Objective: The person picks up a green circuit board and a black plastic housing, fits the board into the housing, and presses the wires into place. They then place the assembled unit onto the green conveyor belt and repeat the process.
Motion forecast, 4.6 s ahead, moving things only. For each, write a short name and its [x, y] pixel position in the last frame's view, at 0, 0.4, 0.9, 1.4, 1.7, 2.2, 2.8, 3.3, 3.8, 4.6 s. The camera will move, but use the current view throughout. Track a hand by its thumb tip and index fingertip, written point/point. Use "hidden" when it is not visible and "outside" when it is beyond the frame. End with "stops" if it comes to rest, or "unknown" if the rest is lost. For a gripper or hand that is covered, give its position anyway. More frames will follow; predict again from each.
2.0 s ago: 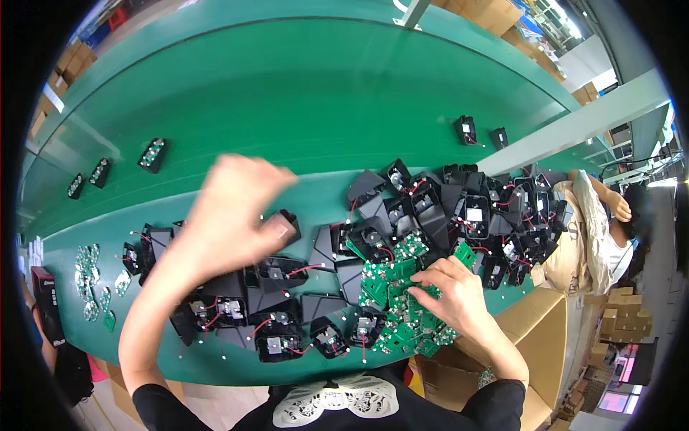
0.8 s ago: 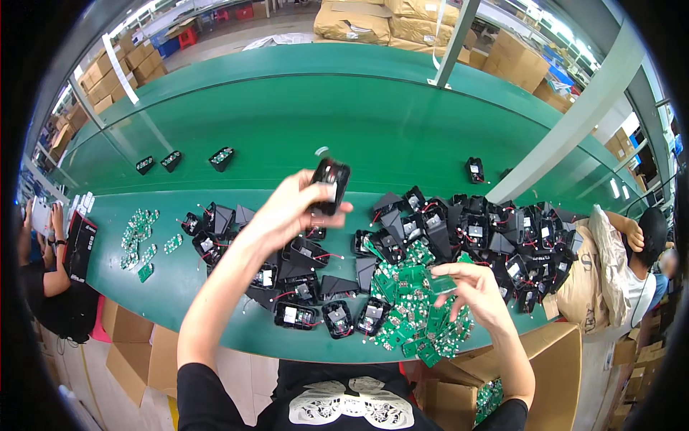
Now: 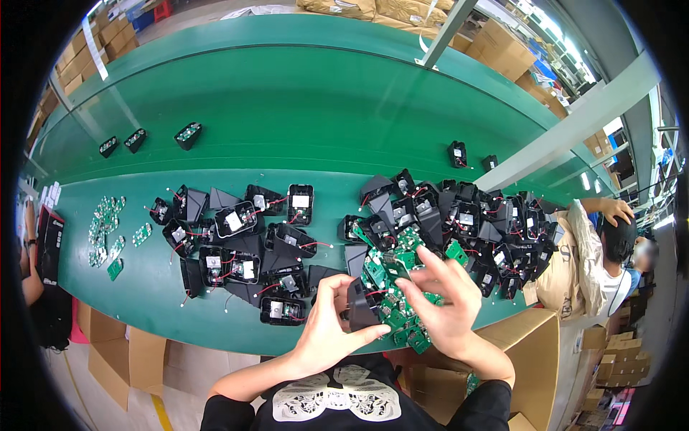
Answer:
black plastic housing: [361, 305] [364, 300] [365, 294] [368, 306] [372, 314] [372, 320] [371, 324] [362, 314] [354, 311] [373, 327]
green circuit board: [396, 268] [396, 287] [371, 290] [370, 304] [375, 311] [374, 318] [370, 319] [364, 318] [356, 308] [375, 326]
left hand: [384, 327]/[351, 278] [386, 319]/[353, 274] [378, 320]/[355, 254] [369, 317]/[368, 265] [373, 327]/[375, 275] [371, 331]/[379, 284] [366, 324]/[373, 280] [348, 319]/[373, 270] [356, 322]/[358, 263] [374, 354]/[374, 283]
right hand: [404, 286]/[421, 244] [400, 291]/[410, 268] [393, 317]/[387, 308] [390, 327]/[396, 306] [387, 327]/[396, 303] [386, 328]/[390, 293] [379, 336]/[378, 289] [384, 338]/[380, 326] [380, 331]/[374, 328] [384, 340]/[381, 330]

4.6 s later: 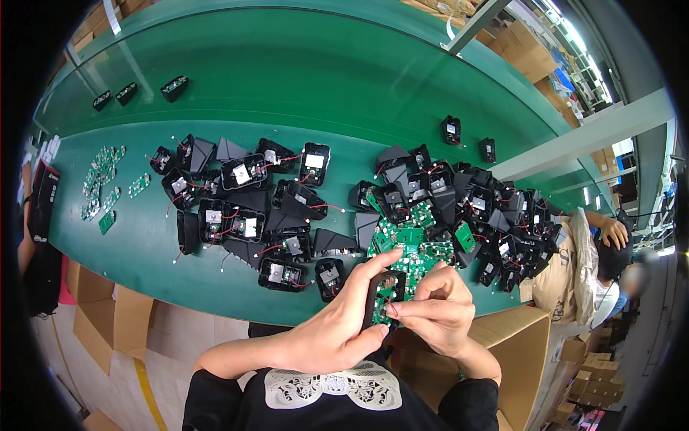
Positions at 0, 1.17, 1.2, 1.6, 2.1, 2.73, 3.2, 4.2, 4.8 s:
black plastic housing: [384, 300] [377, 301] [376, 301] [379, 297] [376, 300] [367, 301] stops
green circuit board: [385, 298] [382, 299] [382, 299] [379, 300] [375, 301] [371, 302] [368, 304] [369, 307] [268, 161]
left hand: [381, 329]/[389, 252] [367, 326]/[390, 255] [368, 328]/[391, 256] [372, 324]/[389, 252] [370, 323]/[384, 256] [363, 328]/[370, 257] [364, 327]/[360, 240] [359, 320]/[363, 253] [375, 317]/[375, 271]
right hand: [391, 315]/[392, 304] [392, 314]/[381, 305] [392, 314]/[384, 307] [389, 309]/[386, 304] [387, 308]/[388, 303] [384, 320]/[378, 311] [394, 320]/[392, 314] [387, 314]/[383, 305] [383, 315]/[391, 307]

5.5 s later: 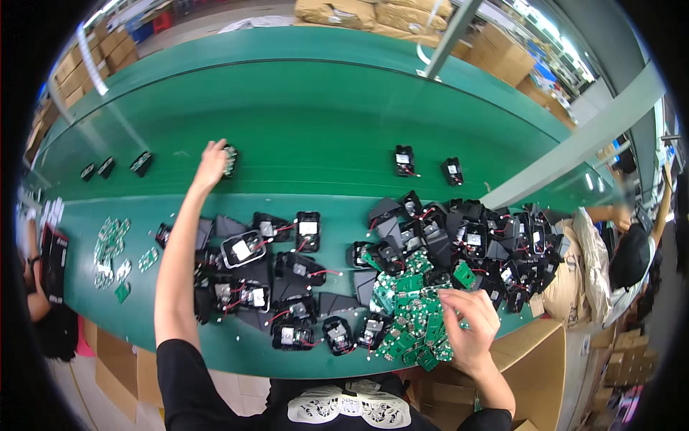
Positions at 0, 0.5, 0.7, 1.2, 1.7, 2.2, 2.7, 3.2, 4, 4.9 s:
black plastic housing: [227, 162] [204, 157] stops
green circuit board: [229, 161] [204, 154] stops
black plastic housing: [388, 256] [388, 256] [388, 256] [408, 226] [381, 319] [393, 331] [387, 331] [385, 336] [390, 344] [390, 356]
green circuit board: hidden hidden hidden [440, 323] [439, 315] [422, 318] [410, 330] [402, 336] [400, 350] [395, 357]
left hand: [223, 147]/[224, 138] [367, 237]/[398, 219] [385, 249]/[404, 238] [387, 213]/[392, 193] [386, 319]/[389, 285] [399, 349]/[399, 304] [398, 349]/[395, 303] [395, 361]/[400, 304] [394, 366]/[402, 309] [403, 367]/[403, 315]
right hand: [447, 302]/[446, 294] [427, 305]/[431, 295] [431, 314]/[434, 303] [443, 334]/[443, 308] [441, 316]/[439, 302] [438, 354]/[441, 346] [427, 360]/[422, 353] [417, 367]/[412, 359] [416, 355]/[416, 347] [410, 359]/[408, 340]

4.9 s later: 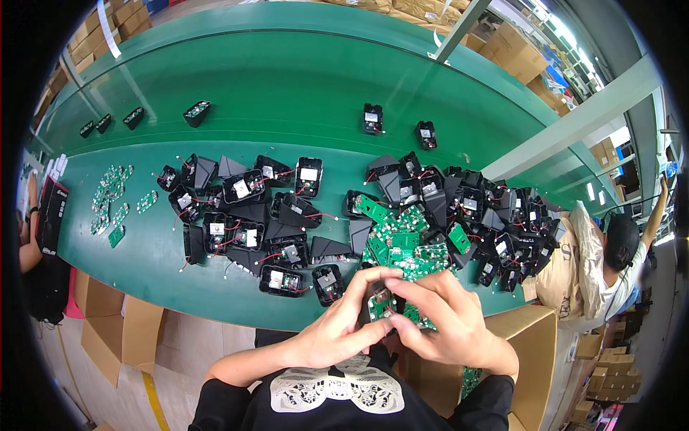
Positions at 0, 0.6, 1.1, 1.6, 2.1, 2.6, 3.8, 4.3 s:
black plastic housing: [377, 304] [376, 303] [375, 306] [376, 308] [377, 296] [378, 307] [369, 291] [378, 303]
green circuit board: [381, 306] [382, 305] [383, 309] [381, 308] [378, 303] [377, 311] [373, 292] [377, 303]
left hand: [390, 320]/[392, 265] [389, 319]/[388, 268] [386, 323]/[388, 272] [384, 320]/[393, 279] [372, 304]/[381, 263] [377, 311]/[386, 271] [368, 301]/[387, 254] [382, 324]/[380, 266]
right hand: [398, 311]/[397, 284] [400, 298]/[404, 280] [402, 300]/[406, 286] [398, 300]/[403, 283] [400, 323]/[406, 314] [381, 321]/[386, 278] [394, 319]/[386, 315] [389, 313]/[387, 303]

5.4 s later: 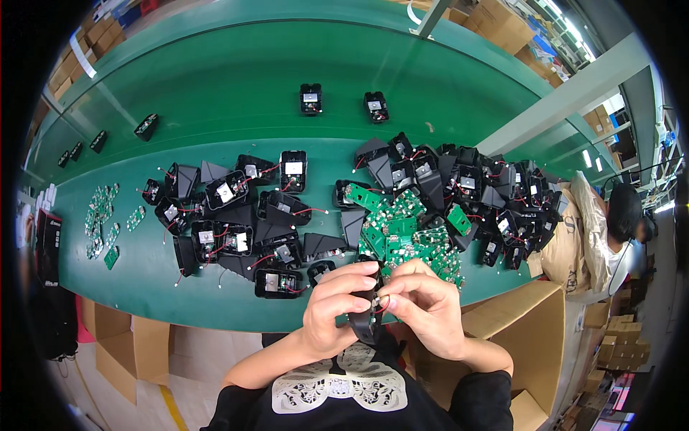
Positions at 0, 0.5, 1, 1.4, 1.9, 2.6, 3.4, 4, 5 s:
black plastic housing: [367, 309] [370, 308] [371, 311] [369, 318] [367, 321] [366, 323] [363, 300] [360, 297] [368, 298]
green circuit board: [376, 309] [375, 310] [375, 318] [373, 327] hidden hidden [365, 298] [369, 298] [374, 294]
left hand: [388, 309]/[365, 297] [389, 308]/[360, 304] [388, 304]/[370, 300] [390, 311]/[376, 302] [393, 307]/[371, 308] [390, 323]/[392, 303] [363, 317]/[370, 257] [366, 316]/[368, 259] [368, 326]/[372, 262]
right hand: [386, 299]/[381, 291] [381, 305]/[376, 296] [378, 307]/[377, 296] [372, 309]/[379, 300] [372, 312]/[382, 302] [391, 315]/[400, 308] [392, 299]/[389, 289] [389, 308]/[390, 294] [387, 306]/[371, 303]

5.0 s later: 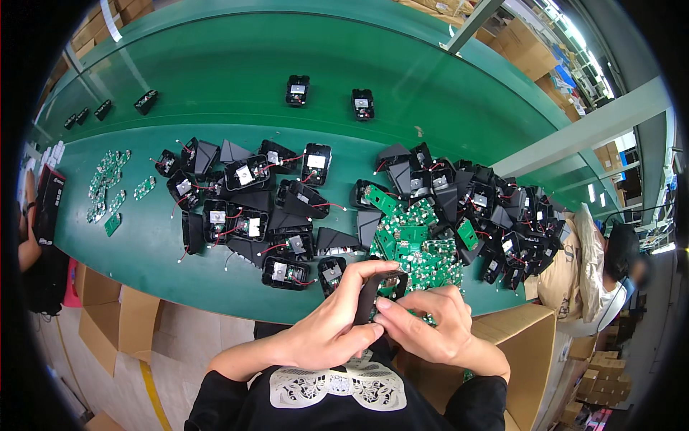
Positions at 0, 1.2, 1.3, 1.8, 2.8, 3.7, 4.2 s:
black plastic housing: [380, 297] [362, 293] [362, 289] [341, 269] [333, 242] [217, 117] [193, 88]
green circuit board: [386, 294] [362, 293] [363, 289] [342, 268] [338, 247] [216, 115] [192, 86]
left hand: [377, 325]/[387, 263] [360, 319]/[367, 253] [358, 318]/[367, 253] [332, 280]/[350, 227] [338, 269]/[336, 196] [220, 84]/[243, 55] [241, 93]/[250, 81]
right hand: [396, 308]/[384, 302] [385, 300]/[385, 288] [386, 302]/[380, 292] [377, 270]/[362, 248] [350, 242]/[354, 227] [447, 218]/[448, 211] [419, 227]/[427, 211]

